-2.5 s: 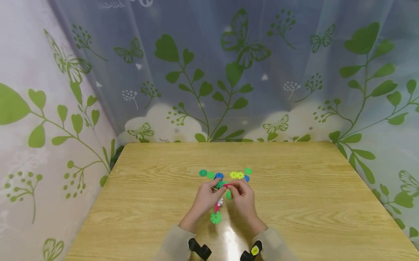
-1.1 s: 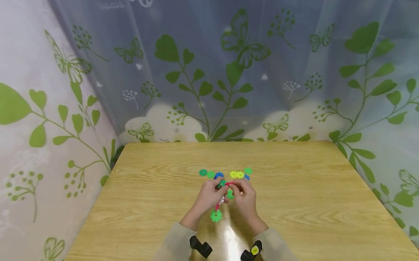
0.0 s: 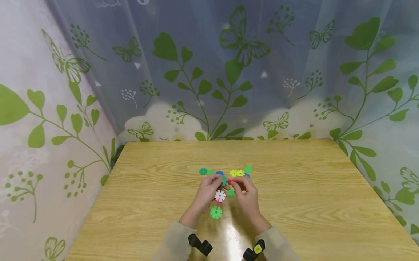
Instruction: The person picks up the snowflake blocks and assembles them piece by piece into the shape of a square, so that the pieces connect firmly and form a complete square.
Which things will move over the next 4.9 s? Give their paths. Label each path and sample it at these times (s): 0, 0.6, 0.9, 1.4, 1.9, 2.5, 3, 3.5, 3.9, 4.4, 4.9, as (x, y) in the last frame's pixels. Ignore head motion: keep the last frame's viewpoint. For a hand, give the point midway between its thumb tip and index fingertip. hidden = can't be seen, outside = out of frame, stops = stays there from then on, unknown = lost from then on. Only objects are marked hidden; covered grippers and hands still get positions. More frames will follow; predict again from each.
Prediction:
chain of joined snowflake blocks: (220, 196) (220, 194) (220, 195) (221, 196) (220, 197) (214, 195) (213, 194) (211, 194) (212, 195) (212, 195) (215, 196)
pink snowflake block: (229, 181) (230, 180) (230, 181) (229, 181) (228, 181) (223, 179) (221, 178) (220, 178) (219, 179) (221, 179) (222, 180)
light green snowflake block: (231, 194) (231, 194) (231, 194) (231, 194) (231, 194) (231, 194) (229, 193) (229, 192) (230, 193) (233, 186) (231, 180)
left hand: (224, 176) (225, 175) (226, 175) (226, 176) (223, 174) (217, 173) (216, 172) (214, 171) (214, 172) (215, 173) (218, 174)
right hand: (231, 179) (232, 178) (231, 178) (229, 179) (229, 179) (230, 179) (228, 186) (227, 189) (228, 190) (230, 181) (229, 176)

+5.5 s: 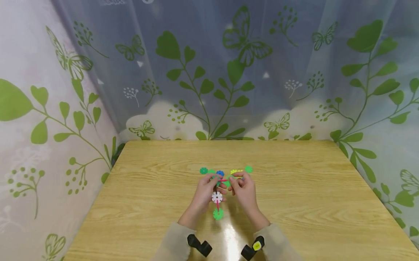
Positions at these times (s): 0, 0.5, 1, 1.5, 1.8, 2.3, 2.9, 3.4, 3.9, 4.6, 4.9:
chain of joined snowflake blocks: (217, 197) (217, 200) (216, 200) (215, 201) (215, 203) (211, 201) (209, 200) stops
light green snowflake block: (230, 179) (228, 179) (227, 180) (226, 180) (224, 183) (221, 181) (219, 180) stops

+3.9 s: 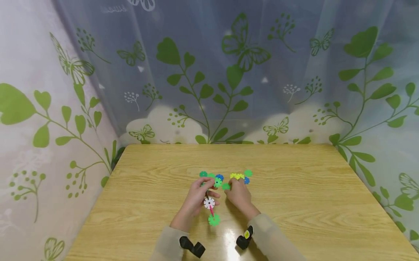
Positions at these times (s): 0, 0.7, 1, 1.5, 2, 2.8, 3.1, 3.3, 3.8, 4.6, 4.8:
light green snowflake block: (226, 187) (225, 186) (224, 184) (224, 181) (225, 178) (226, 181) stops
right hand: (227, 185) (227, 184) (227, 181) stops

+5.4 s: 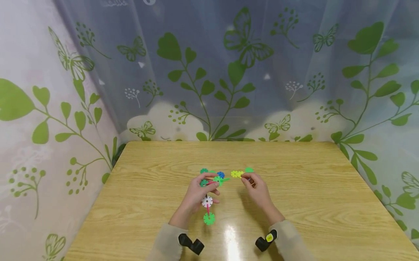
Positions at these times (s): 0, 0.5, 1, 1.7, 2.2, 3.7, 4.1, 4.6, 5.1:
chain of joined snowflake blocks: (207, 202) (206, 201) (207, 201) (206, 202) (207, 201) (207, 202) (210, 202) (216, 207) (219, 214)
yellow snowflake block: (240, 174) (240, 174) (241, 174) (242, 173) (240, 171) (230, 174) (231, 173) (230, 174) (224, 178)
right hand: (240, 176) (246, 174) (240, 171) (242, 170) (240, 169) (230, 171) (232, 168) (231, 170) (226, 173)

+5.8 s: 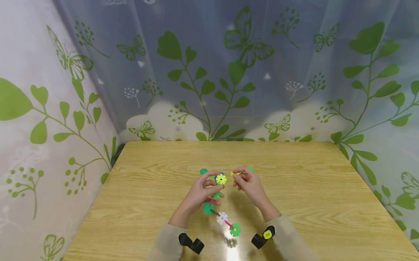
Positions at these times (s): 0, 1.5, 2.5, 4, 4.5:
blue snowflake block: hidden (246, 177) (246, 180) (232, 176) (226, 177)
right hand: (232, 172) (246, 173) (244, 179) (232, 173) (227, 176)

